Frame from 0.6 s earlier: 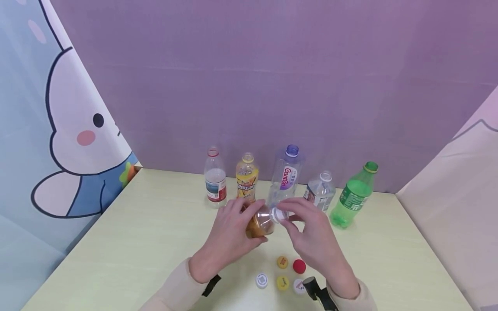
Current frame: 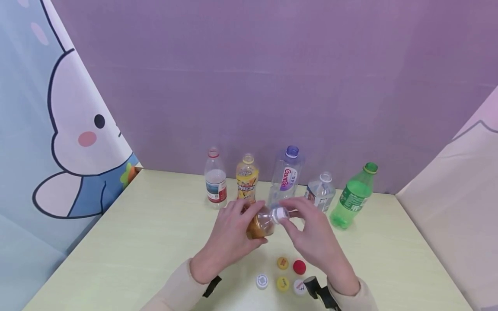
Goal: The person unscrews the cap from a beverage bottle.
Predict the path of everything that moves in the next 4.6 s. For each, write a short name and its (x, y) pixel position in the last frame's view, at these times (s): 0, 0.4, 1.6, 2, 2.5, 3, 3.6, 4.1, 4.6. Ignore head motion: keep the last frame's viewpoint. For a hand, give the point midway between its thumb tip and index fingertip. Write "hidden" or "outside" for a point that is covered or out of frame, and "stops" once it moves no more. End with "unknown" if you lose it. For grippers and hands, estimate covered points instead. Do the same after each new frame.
clear tea bottle with amber drink and red label: (259, 224) (259, 224) (246, 216) (243, 214) (233, 214) (214, 207) (190, 190) (184, 185) (182, 181)
white bottle cap: (280, 213) (277, 215) (284, 223) (276, 241) (270, 252) (266, 259) stops
right hand: (278, 214) (275, 216) (278, 225) (271, 244) (265, 256) (263, 265) stops

